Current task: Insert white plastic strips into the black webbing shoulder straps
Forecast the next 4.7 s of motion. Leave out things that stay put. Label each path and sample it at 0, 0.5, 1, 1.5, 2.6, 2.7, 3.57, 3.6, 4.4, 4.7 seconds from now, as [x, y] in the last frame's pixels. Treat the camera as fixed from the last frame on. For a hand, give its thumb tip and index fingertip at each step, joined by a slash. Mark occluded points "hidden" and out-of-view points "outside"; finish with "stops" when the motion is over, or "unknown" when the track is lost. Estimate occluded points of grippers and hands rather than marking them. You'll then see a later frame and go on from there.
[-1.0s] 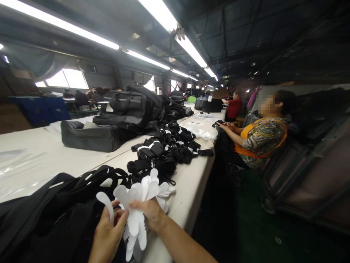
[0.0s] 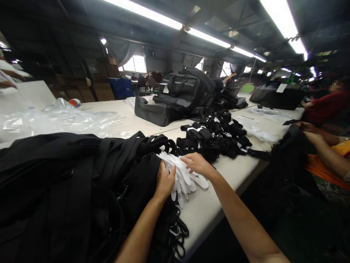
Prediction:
small stack of serrated white plastic strips: hidden hidden [176, 162] [176, 161] [175, 164] [166, 161] [169, 164] [169, 164] [177, 166] [171, 162]
left hand: [174, 165]/[167, 157] [169, 164]/[168, 158] [180, 171]/[177, 162] [180, 172]/[180, 171] [181, 168]/[180, 170] [174, 164]/[174, 167] [176, 165]/[175, 166] [177, 165]/[175, 165] [184, 170]/[184, 169] [176, 165]/[176, 172]
right hand: [181, 158]/[183, 165] [194, 167]/[193, 170] [177, 163]/[175, 163] [178, 162]/[182, 169] [187, 159]/[190, 167] [192, 157]/[193, 165] [197, 155]/[196, 164] [198, 154]/[197, 163] [183, 164]/[184, 165] [193, 156]/[189, 159]

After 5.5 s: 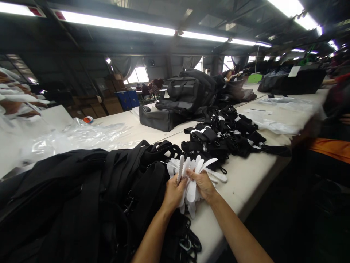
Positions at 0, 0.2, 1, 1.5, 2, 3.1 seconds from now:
small stack of serrated white plastic strips: [181, 172] [178, 171] [173, 169] [176, 170] [183, 174] [171, 170]
left hand: [189, 178]/[190, 174] [185, 176]/[186, 176] [180, 172]/[182, 177] [180, 172]/[183, 178] [189, 177]/[189, 183] [179, 170]/[182, 178]
right hand: [188, 170]/[191, 175] [189, 169]/[191, 178] [194, 164]/[194, 168] [196, 164]/[196, 162] [187, 171]/[190, 175] [183, 166]/[186, 157]

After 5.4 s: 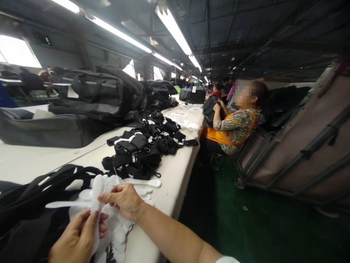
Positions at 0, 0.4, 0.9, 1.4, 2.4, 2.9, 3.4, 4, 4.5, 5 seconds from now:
small stack of serrated white plastic strips: [96, 206] [73, 209] [93, 208] [94, 207] [94, 205] [62, 215] [90, 207] [91, 206] [85, 204] [93, 204]
left hand: [102, 209]/[100, 210] [82, 209]/[85, 213] [104, 207]/[102, 204] unknown
right hand: [99, 197]/[110, 197] [114, 179]/[119, 186] [100, 194]/[110, 201] [125, 172]/[125, 177] [102, 193]/[112, 201] [127, 171]/[134, 178] [101, 193]/[106, 201] [105, 189]/[108, 187] [112, 183]/[121, 188] [102, 192]/[111, 199]

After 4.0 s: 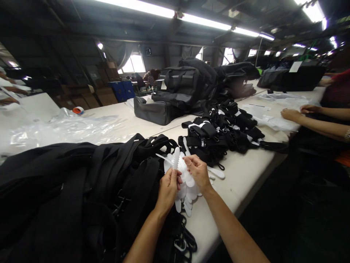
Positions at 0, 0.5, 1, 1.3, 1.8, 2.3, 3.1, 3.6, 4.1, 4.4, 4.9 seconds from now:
small stack of serrated white plastic strips: [176, 167] [173, 163] [177, 166] [169, 163] [174, 165] [178, 165] [176, 160] [173, 168] [173, 170] [173, 170] [185, 169]
left hand: [176, 169]/[181, 175] [177, 169]/[179, 175] [184, 173]/[181, 176] [175, 169]/[173, 177] [184, 172]/[180, 177] [179, 169]/[183, 176] [173, 168]/[178, 175] [172, 170]/[169, 162] [171, 171]/[173, 168] [171, 172]/[174, 168] [184, 173]/[186, 168]
right hand: [185, 159]/[185, 158] [190, 157]/[194, 164] [184, 161]/[187, 168] [194, 154]/[195, 162] [181, 162]/[179, 162] [184, 160]/[182, 158] [187, 158]/[190, 167] [199, 156]/[196, 157] [205, 168]/[205, 168] [214, 173]/[213, 172] [204, 172]/[204, 176]

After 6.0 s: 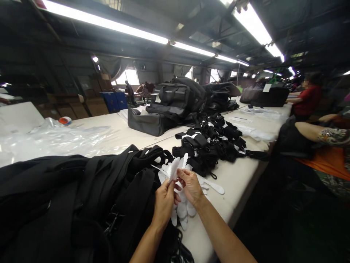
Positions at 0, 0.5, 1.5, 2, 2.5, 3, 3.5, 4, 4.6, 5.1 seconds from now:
small stack of serrated white plastic strips: [172, 175] [166, 175] [160, 170] [163, 172] [170, 175] [174, 175] [165, 171] [175, 174] stops
left hand: [175, 179]/[178, 183] [176, 180]/[174, 180] [166, 178]/[170, 180] [166, 177]/[172, 179] [173, 179]/[177, 181] [181, 183]/[181, 189] [171, 176]/[174, 181] [179, 179]/[182, 187] [182, 181]/[183, 189] [175, 179]/[180, 186]
right hand: [178, 170]/[180, 177] [184, 167]/[185, 170] [184, 170]/[186, 163] [203, 242]/[200, 240] [174, 169]/[173, 172] [182, 168]/[185, 175] [187, 161]/[187, 158] [182, 168]/[184, 175] [179, 170]/[174, 170] [180, 169]/[179, 178]

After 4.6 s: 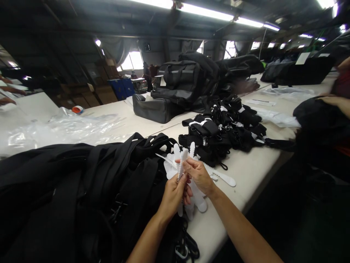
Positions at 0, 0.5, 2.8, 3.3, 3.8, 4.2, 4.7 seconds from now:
small stack of serrated white plastic strips: [182, 167] [180, 166] hidden hidden [166, 160] [158, 162] [167, 164]
left hand: [187, 173]/[189, 182] [180, 171]/[185, 178] unknown
right hand: [183, 162]/[179, 161] [185, 161]/[185, 169] unknown

